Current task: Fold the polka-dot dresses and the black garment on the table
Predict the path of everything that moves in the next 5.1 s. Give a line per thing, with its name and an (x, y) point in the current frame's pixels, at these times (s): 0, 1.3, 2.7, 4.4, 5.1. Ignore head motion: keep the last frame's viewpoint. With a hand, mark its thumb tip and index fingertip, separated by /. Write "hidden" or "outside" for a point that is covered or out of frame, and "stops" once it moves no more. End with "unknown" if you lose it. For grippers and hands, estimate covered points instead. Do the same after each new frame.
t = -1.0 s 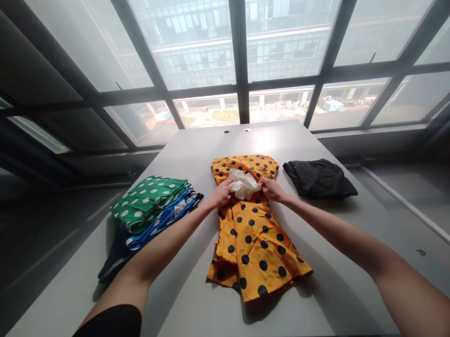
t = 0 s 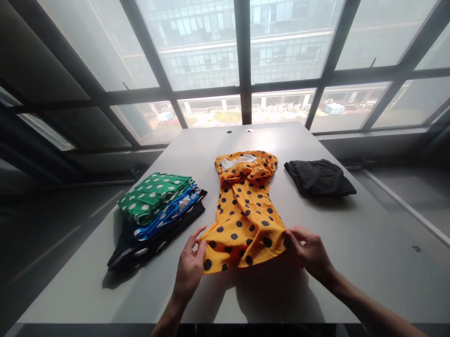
yellow dress with black polka dots: (244, 211) (243, 225) (250, 219) stops
left hand: (209, 238)/(206, 226) (237, 274)/(241, 251) (241, 171)/(239, 170) (234, 141)/(231, 144) (226, 189)/(229, 187)
right hand: (284, 232)/(281, 239) (333, 226)/(336, 217) (257, 181)/(262, 175) (258, 170)/(260, 166) (265, 174)/(265, 172)

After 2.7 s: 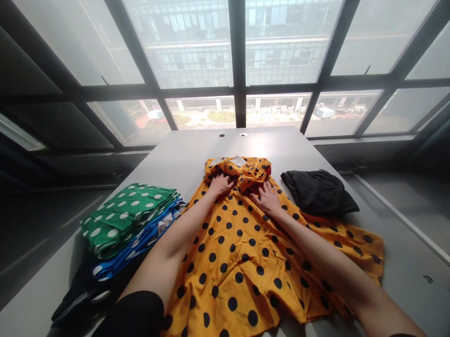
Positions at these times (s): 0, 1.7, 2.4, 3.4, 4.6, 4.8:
yellow dress with black polka dots: (244, 239) (239, 241) (241, 240) (239, 247) stops
left hand: (235, 183)/(232, 180) (226, 151)/(224, 154) (217, 208)/(220, 203) (220, 196)/(217, 195) (215, 182)/(222, 175) (217, 169)/(218, 170)
right hand: (252, 194)/(258, 187) (253, 183)/(255, 178) (261, 188)/(261, 185) (257, 194)/(258, 195) (256, 185)/(252, 180) (255, 171)/(253, 171)

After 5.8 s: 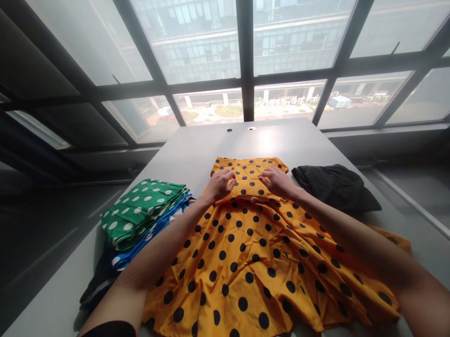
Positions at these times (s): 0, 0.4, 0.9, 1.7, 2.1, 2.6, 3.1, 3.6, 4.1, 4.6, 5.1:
yellow dress with black polka dots: (249, 240) (249, 233) (251, 233) (251, 236) (250, 231) (249, 221) (253, 211) (260, 246) (258, 247) (256, 233) (253, 243)
left hand: (236, 179)/(237, 179) (246, 184)/(239, 174) (234, 167)/(228, 162) (235, 167)/(233, 161) (228, 159)/(221, 156) (225, 153)/(220, 153) (220, 138)/(213, 138) (209, 214)/(211, 210) (222, 278)/(226, 274) (240, 210)/(238, 196) (247, 245)/(248, 225)
right hand: (259, 182)/(261, 183) (250, 183)/(254, 174) (260, 167)/(268, 159) (263, 163)/(264, 157) (268, 161)/(272, 157) (269, 153)/(269, 150) (276, 138)/(283, 134) (314, 222)/(315, 220) (307, 289)/(301, 274) (286, 202)/(294, 191) (272, 259)/(273, 230)

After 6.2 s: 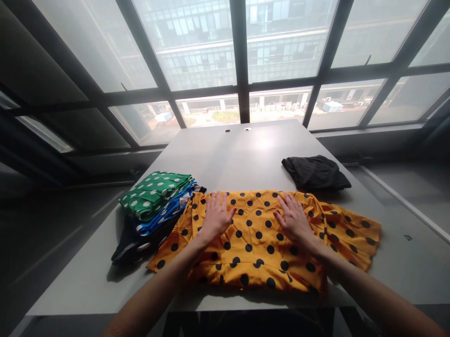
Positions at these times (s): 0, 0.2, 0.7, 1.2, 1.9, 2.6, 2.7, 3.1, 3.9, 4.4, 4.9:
yellow dress with black polka dots: (256, 240) (257, 240) (259, 234) (251, 235) (250, 236) (246, 234) (247, 234) (243, 235) (251, 238) (246, 238) (254, 238)
left hand: (235, 208)/(227, 194) (242, 210)/(239, 197) (265, 255)/(267, 230) (282, 243)/(280, 220) (287, 238)/(286, 220) (284, 239)/(291, 237) (289, 245)/(293, 245) (300, 282)/(311, 271) (209, 225)/(214, 220) (294, 249)/(288, 223) (264, 218)/(260, 203)
right hand: (275, 213)/(278, 199) (279, 205)/(280, 193) (279, 252)/(274, 228) (325, 211)/(340, 202) (336, 207)/(333, 211) (310, 210)/(306, 195) (310, 201)/(311, 187) (283, 198)/(281, 190) (321, 223)/(321, 216) (299, 225)/(295, 228) (306, 216)/(301, 211)

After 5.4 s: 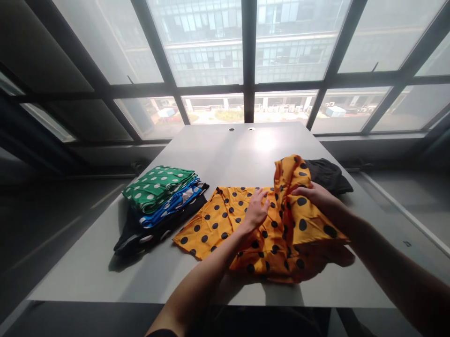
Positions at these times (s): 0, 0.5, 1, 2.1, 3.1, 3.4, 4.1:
yellow dress with black polka dots: (267, 229) (238, 229) (226, 231) (248, 233) (248, 231) (249, 230) (254, 227)
left hand: (270, 198)/(270, 190) (230, 202)/(231, 188) unknown
right hand: (292, 192)/(289, 187) (222, 191)/(221, 186) (239, 205)/(238, 193) (253, 211)/(250, 198) (269, 218)/(266, 214) (267, 214)/(264, 213) (274, 208)/(269, 204)

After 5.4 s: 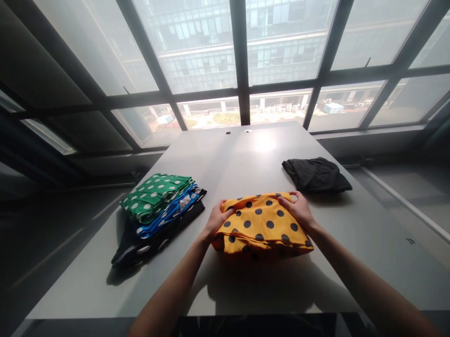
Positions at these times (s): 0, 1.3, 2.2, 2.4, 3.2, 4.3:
yellow dress with black polka dots: (262, 224) (258, 226) (299, 241) (317, 236) (322, 159) (316, 175)
left hand: (237, 207)/(232, 204) (252, 228)/(249, 210) (256, 226)/(265, 218) (275, 222)/(297, 229) (287, 157)/(305, 159) (313, 168)/(309, 162)
right hand: (278, 197)/(287, 192) (277, 207)/(276, 208) (311, 208)/(304, 193) (327, 197)/(317, 187) unknown

